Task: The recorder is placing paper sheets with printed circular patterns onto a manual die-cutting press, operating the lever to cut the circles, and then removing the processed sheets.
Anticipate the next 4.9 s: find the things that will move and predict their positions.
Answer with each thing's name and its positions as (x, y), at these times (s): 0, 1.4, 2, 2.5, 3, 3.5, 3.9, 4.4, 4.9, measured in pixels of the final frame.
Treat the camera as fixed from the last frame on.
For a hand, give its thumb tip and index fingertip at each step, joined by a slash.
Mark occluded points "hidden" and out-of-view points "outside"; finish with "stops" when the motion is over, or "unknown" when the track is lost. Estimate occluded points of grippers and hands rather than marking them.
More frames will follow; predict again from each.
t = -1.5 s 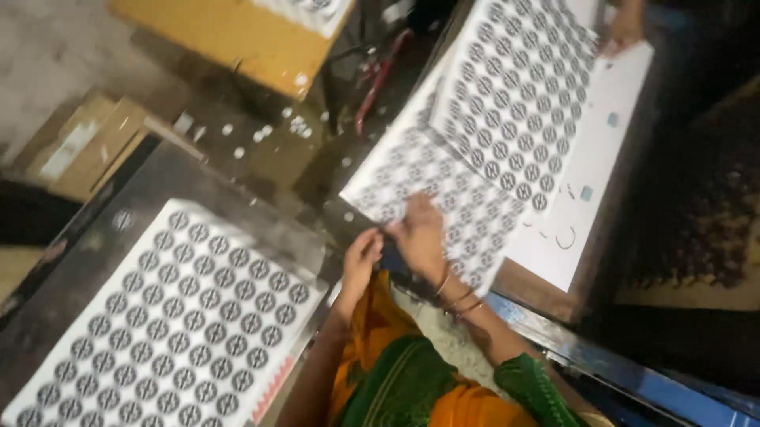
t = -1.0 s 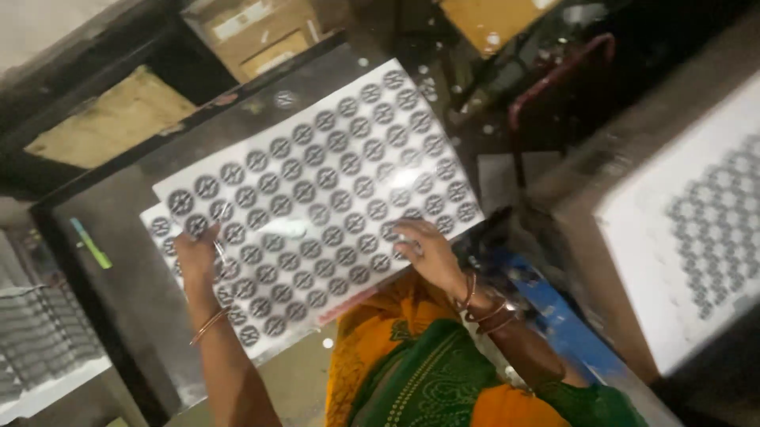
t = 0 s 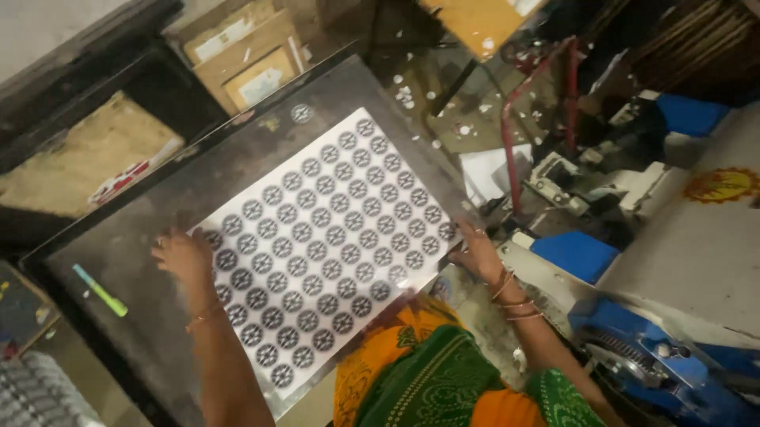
wheel-printed sheet: (323, 247) (237, 290) hidden hidden hidden hidden hidden hidden hidden
wheel-printed sheet: hidden (408, 204) (305, 257) (318, 250) (287, 246) (287, 246) (287, 246) hidden hidden
wheel-printed sheet: hidden (729, 187) hidden hidden hidden (627, 161) (390, 215) (300, 250) (302, 237)
left hand: (203, 229)/(187, 225) (291, 237)/(287, 236) (175, 256)/(140, 253) (208, 235)/(190, 225) (417, 217)/(415, 197) (494, 202)/(490, 190) (262, 245)/(260, 250) (187, 248)/(151, 243) (193, 220)/(178, 217)
right hand: (454, 254)/(460, 217) (457, 245)/(451, 228) (445, 272)/(435, 218) (452, 256)/(457, 224) outside (521, 210)/(537, 187) (450, 245)/(444, 228) (438, 254)/(438, 201) (440, 241)/(441, 203)

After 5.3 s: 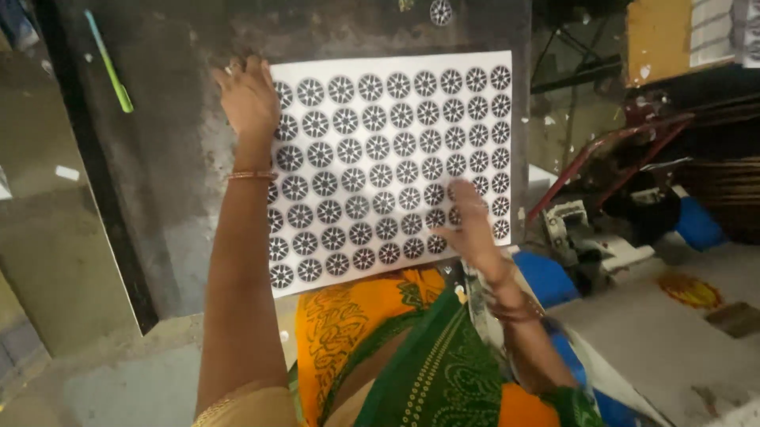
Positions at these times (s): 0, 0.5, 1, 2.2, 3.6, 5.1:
wheel-printed sheet: (386, 170) (382, 160) (404, 162) (445, 181) (444, 189) (476, 184)
left hand: (268, 65)/(258, 63) (270, 72)/(262, 74) (282, 65)/(271, 60) (335, 231)/(291, 214) (339, 226)/(295, 212) (460, 225)/(464, 205)
right hand: (431, 232)/(446, 197) (413, 161)/(441, 131) (507, 195)/(526, 190) (529, 202)/(539, 204) (534, 209)/(547, 204) outside

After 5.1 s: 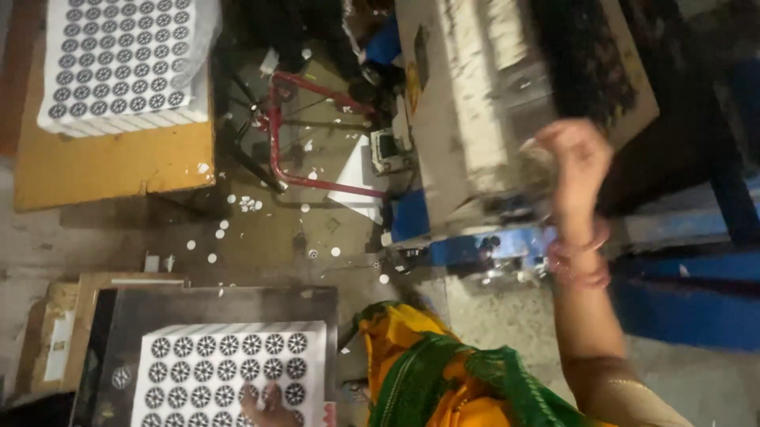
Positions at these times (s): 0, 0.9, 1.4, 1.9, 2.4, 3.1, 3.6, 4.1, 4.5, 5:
wheel-printed sheet: hidden (218, 385) outside (223, 412) outside outside hidden hidden hidden hidden
wheel-printed sheet: hidden (364, 214) hidden hidden hidden (305, 222) outside outside outside outside
left hand: (266, 410)/(254, 396) outside outside outside (233, 366)/(214, 367) (308, 270)/(303, 263) outside outside outside (298, 306)/(281, 298)
right hand: (558, 130)/(547, 136) (291, 367)/(278, 359) (298, 354)/(267, 316) (336, 308)/(334, 301) (458, 151)/(464, 164) (324, 317)/(313, 285) (290, 386)/(277, 376) (335, 319)/(311, 285) (342, 319)/(325, 286) (593, 68)/(581, 89)

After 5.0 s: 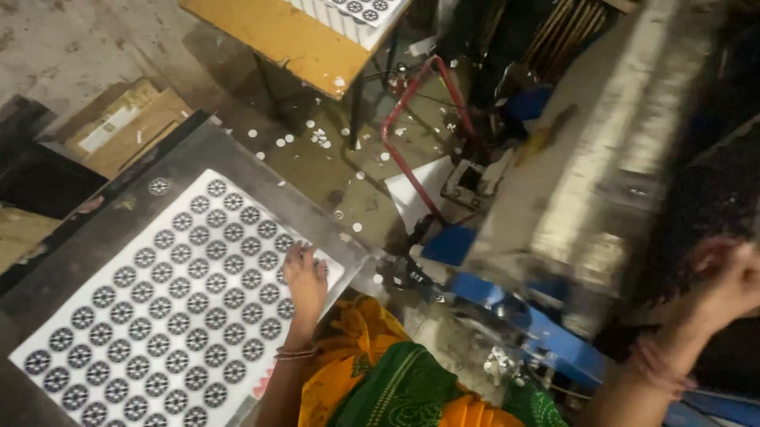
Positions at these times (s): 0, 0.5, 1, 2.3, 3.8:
wheel-printed sheet: hidden (424, 183) (173, 340) (208, 298) hidden
wheel-printed sheet: hidden (526, 119) (526, 119) hidden (203, 340)
left hand: (321, 262)/(314, 246) (379, 231)/(374, 224) (113, 408)/(107, 398) (295, 273)/(284, 259) (63, 379)/(15, 379)
right hand: (732, 250)/(704, 259) (385, 239)/(384, 237) (303, 322)/(298, 307) (591, 238)/(578, 243) (364, 315)/(342, 253)

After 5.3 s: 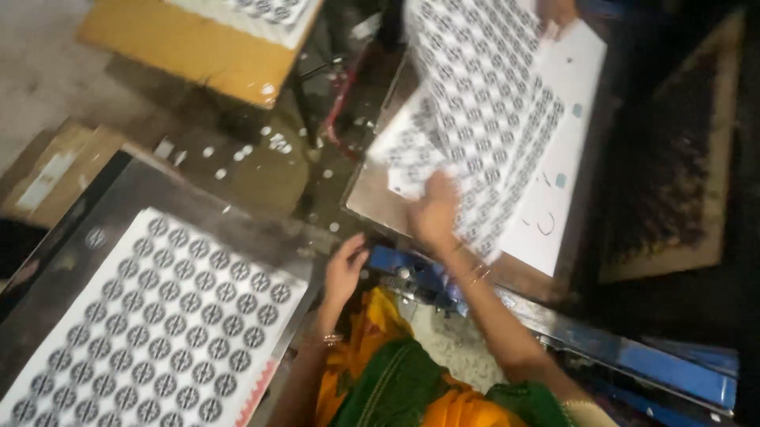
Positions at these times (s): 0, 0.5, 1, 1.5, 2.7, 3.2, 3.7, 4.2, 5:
wheel-printed sheet: (457, 190) (182, 302) (127, 378) (136, 372) (143, 354) hidden hidden hidden hidden
wheel-printed sheet: (475, 77) (475, 77) hidden hidden (360, 196) (185, 361) (187, 354) (191, 330) (191, 330)
wheel-printed sheet: hidden hidden hidden hidden (504, 98) (504, 98) hidden hidden (474, 186)
left hand: (366, 253)/(361, 235) (107, 365)/(101, 367) (61, 404)/(25, 406) (48, 373)/(34, 377) (299, 254)/(292, 244) outside (73, 379)/(71, 374) (205, 300)/(182, 293) (387, 234)/(384, 223)
right hand: (418, 198)/(433, 173) (286, 296)/(278, 278) (324, 316)/(292, 257) (326, 306)/(320, 265) (326, 278)/(325, 245) (289, 325)/(274, 305) (341, 297)/(333, 259) (382, 281)/(380, 271) (393, 222)/(414, 205)

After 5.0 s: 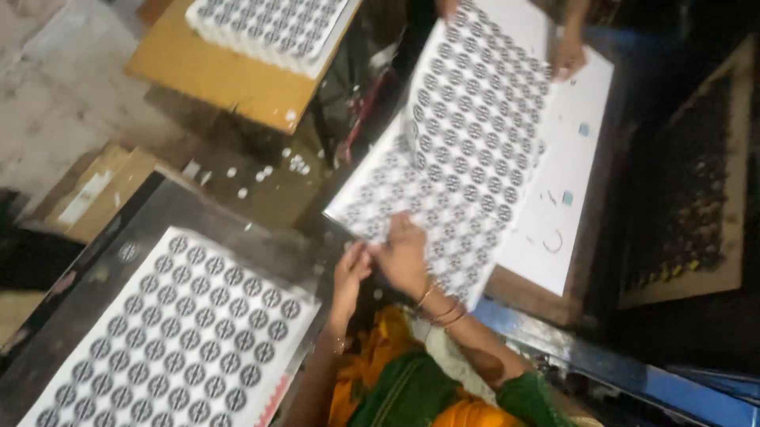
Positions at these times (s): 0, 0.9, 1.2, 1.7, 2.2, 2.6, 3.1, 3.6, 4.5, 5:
wheel-printed sheet: (422, 213) (96, 422) (117, 406) (181, 328) (181, 328) (181, 328) hidden hidden hidden hidden
wheel-printed sheet: (481, 107) hidden hidden hidden (593, 120) (377, 203) (169, 376) (178, 372) (194, 329) (194, 329)
wheel-printed sheet: hidden hidden hidden hidden outside outside outside hidden hidden (401, 205)
left hand: (365, 257)/(363, 247) outside (65, 390)/(53, 409) (190, 325)/(167, 328) (319, 285)/(314, 269) (333, 262)/(333, 251) outside (69, 393)/(71, 391) (284, 284)/(274, 270) (350, 253)/(351, 245)
right hand: (367, 247)/(389, 230) (307, 334)/(291, 280) (323, 315)/(320, 284) (372, 304)/(373, 290) (588, 149)/(580, 156) (325, 285)/(331, 274) (275, 348)/(269, 330) (340, 314)/(332, 278) (665, 208)/(641, 217) (354, 260)/(369, 226)

